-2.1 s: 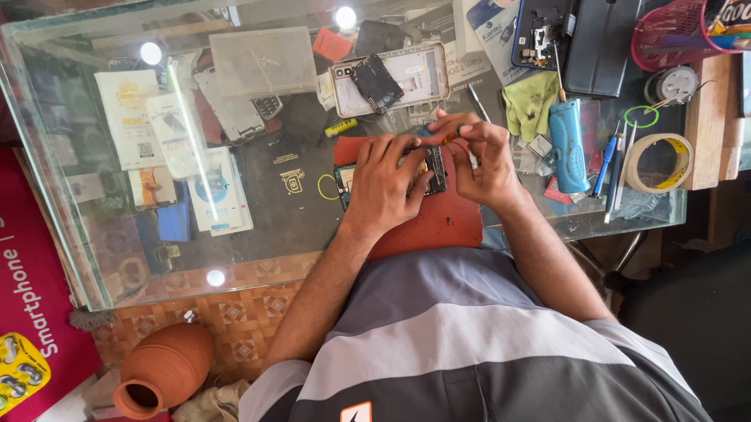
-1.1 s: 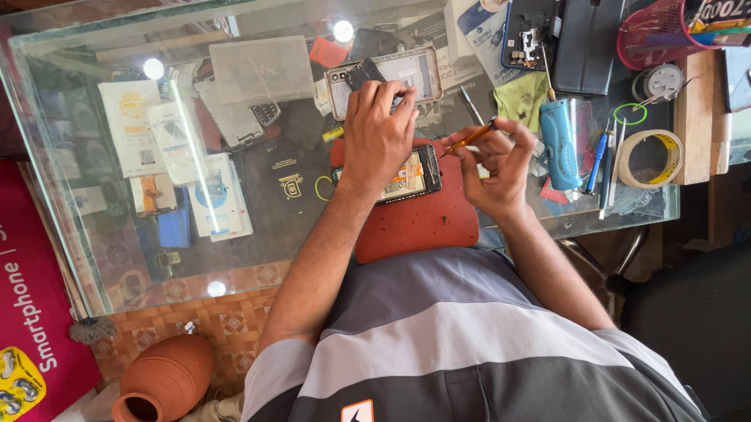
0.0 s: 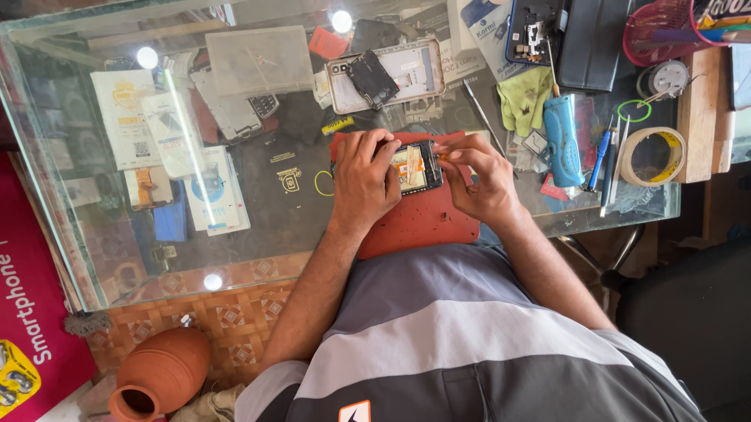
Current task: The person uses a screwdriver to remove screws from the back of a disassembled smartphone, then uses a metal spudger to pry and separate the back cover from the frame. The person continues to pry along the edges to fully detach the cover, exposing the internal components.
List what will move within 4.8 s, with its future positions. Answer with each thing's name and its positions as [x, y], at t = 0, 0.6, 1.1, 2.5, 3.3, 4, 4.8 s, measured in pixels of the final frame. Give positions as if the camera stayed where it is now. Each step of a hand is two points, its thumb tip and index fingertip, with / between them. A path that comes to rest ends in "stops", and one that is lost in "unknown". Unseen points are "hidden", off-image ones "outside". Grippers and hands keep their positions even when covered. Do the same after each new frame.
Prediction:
orange precision screwdriver: [447, 156] [448, 147] [450, 152] [484, 150] [457, 169] [446, 171] [460, 152]
left hand: [387, 165]/[395, 142] [387, 164]/[396, 141] [393, 167]/[398, 141] [403, 96]/[407, 70] [373, 147]/[378, 127] [374, 147]/[378, 128] [424, 173]/[422, 161]
right hand: [441, 160]/[454, 152] [429, 167]/[450, 143] [449, 157]/[462, 147] [472, 159]/[507, 138] [451, 174]/[469, 167] [453, 182]/[459, 179] [453, 162]/[478, 141]

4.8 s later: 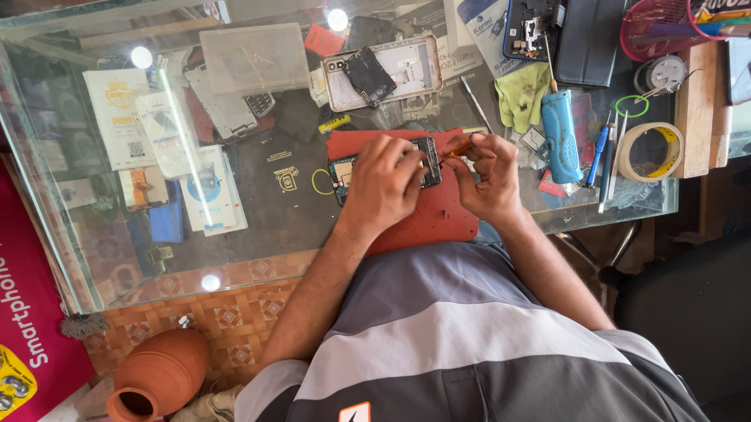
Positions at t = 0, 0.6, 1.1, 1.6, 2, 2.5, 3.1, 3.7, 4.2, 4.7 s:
orange precision screwdriver: [459, 149] [498, 139] [505, 137] [505, 137] [489, 145] [456, 154] [453, 151] [431, 176] [436, 168] [435, 170]
left hand: [422, 171]/[420, 159] [447, 151]/[436, 150] [427, 166]/[428, 162] [430, 107]/[424, 108] [387, 121]/[396, 102] [402, 165]/[400, 148] stops
right hand: [451, 159]/[476, 137] [487, 148]/[531, 117] [495, 146]/[538, 120] [497, 145]/[539, 120] [479, 155]/[522, 130] [445, 167]/[475, 144] [445, 162]/[472, 137] [423, 191]/[435, 184] [421, 165]/[445, 156] [443, 174]/[442, 169]

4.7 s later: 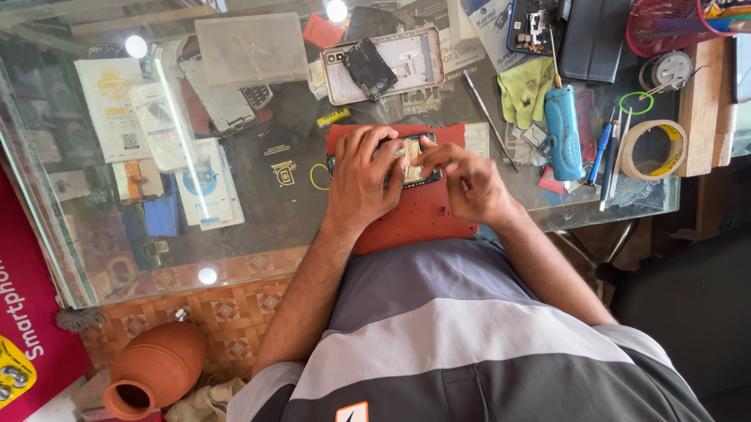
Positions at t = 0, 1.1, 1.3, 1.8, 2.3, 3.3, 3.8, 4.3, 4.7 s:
opened black smartphone: [394, 164] [375, 172] [377, 170] [388, 172] [388, 165] stops
orange precision screwdriver: [439, 166] [402, 228] [404, 230] [407, 236] [477, 165] [443, 184] [448, 174] [446, 183] [449, 177]
left hand: [401, 160]/[400, 144] [420, 172]/[417, 171] [417, 163]/[414, 159] [408, 80]/[407, 79] [438, 196]/[418, 125] [430, 190]/[416, 121] [434, 184]/[412, 119] stops
right hand: [447, 170]/[448, 166] [425, 221]/[429, 215] [416, 224]/[416, 211] [430, 224]/[414, 209] [471, 172]/[507, 158] [438, 196]/[457, 187] [437, 172]/[462, 164] [455, 186]/[462, 187] [439, 178]/[464, 165]

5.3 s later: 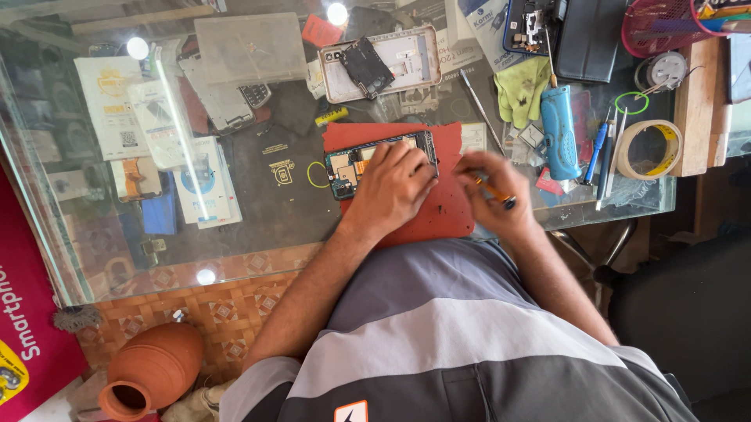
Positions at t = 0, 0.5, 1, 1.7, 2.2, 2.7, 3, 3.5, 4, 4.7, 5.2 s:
opened black smartphone: [381, 164] [379, 175] [398, 181] [398, 181] [412, 174] [438, 178] [427, 179] [396, 184] [384, 174] [391, 177] [391, 178]
orange precision screwdriver: [490, 189] [453, 146] [491, 152] [491, 152] [491, 152] [491, 152] [491, 152] [491, 152] [451, 163] [453, 188] [448, 205]
small blue circuit board with silver module: hidden hidden hidden hidden [553, 305] [416, 93] [360, 78] [283, 100] [283, 100] hidden hidden
left hand: [434, 182]/[430, 172] [437, 191]/[429, 178] [424, 103]/[416, 103] [340, 132]/[336, 118] [365, 137]/[363, 123] [402, 144]/[403, 141] [403, 146]/[402, 143] [409, 216]/[397, 165] [401, 202]/[395, 163] [409, 198]/[404, 170] [410, 200]/[403, 172]
right hand: [459, 177]/[467, 152] [471, 142]/[441, 118] [541, 235]/[533, 228] [556, 151]/[567, 139] [553, 307]/[555, 295] [413, 80]/[419, 66] [364, 67]/[364, 40] [492, 145]/[497, 120] [472, 137]/[460, 131] [460, 182]/[483, 168] [453, 185]/[476, 173]

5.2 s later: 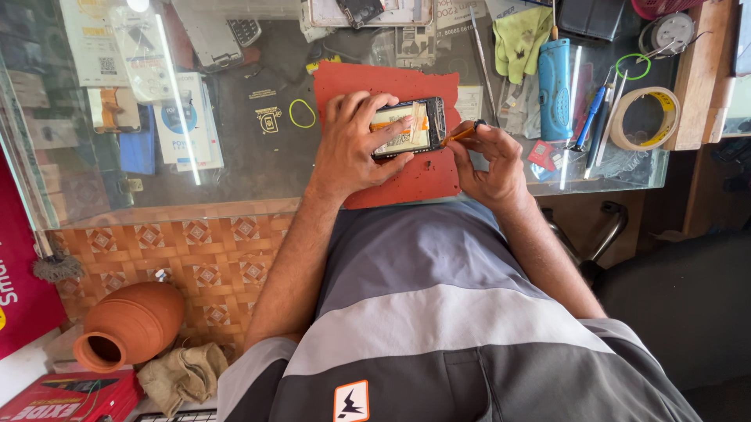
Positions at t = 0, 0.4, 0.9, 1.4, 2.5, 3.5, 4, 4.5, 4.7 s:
opened black smartphone: [393, 129] [393, 129] [393, 128] [395, 129] [391, 134] [391, 135] [398, 142] [399, 139] [397, 147]
orange precision screwdriver: [462, 134] [452, 143] [449, 141] [441, 146] [454, 142] [502, 101] [500, 88] [473, 115] [473, 115]
left hand: [410, 156]/[406, 125] [410, 157]/[407, 123] [410, 155]/[409, 120] [412, 154]/[408, 122] [430, 165]/[428, 121] [454, 156]/[446, 137] [405, 33]/[406, 18] [430, 186]/[416, 101] [426, 177]/[414, 120]
right hand: [456, 144]/[483, 128] [451, 147]/[471, 135] [452, 145]/[475, 137] [433, 145]/[460, 142] [451, 163]/[471, 154] [487, 131]/[538, 99] [498, 116]/[511, 74] [484, 92]/[493, 91] [486, 82]/[496, 80]

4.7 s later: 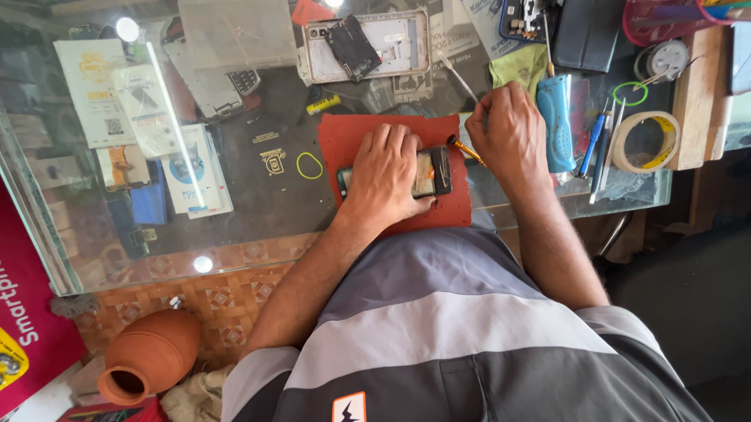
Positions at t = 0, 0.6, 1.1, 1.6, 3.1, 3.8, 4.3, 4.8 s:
opened black smartphone: [397, 175] [386, 157] [389, 172] [409, 189] [418, 189] [417, 187] [422, 198] [424, 205]
long metal spudger: [474, 97] [487, 140] [504, 183] [540, 169] [540, 154] [537, 152] [536, 190] [528, 155]
left hand: [427, 201]/[411, 149] [397, 151]/[375, 143] [409, 180]/[379, 153] [442, 204]/[402, 172] [442, 206]/[419, 166] [440, 210]/[416, 159] [450, 218]/[421, 180] [446, 222]/[422, 188]
right hand: [479, 107]/[489, 104] [487, 156]/[479, 142] [468, 169]/[465, 163] [469, 176]/[481, 167] [471, 178]/[482, 175] [470, 173]/[483, 168] [473, 188]/[485, 183] [467, 185]/[476, 179]

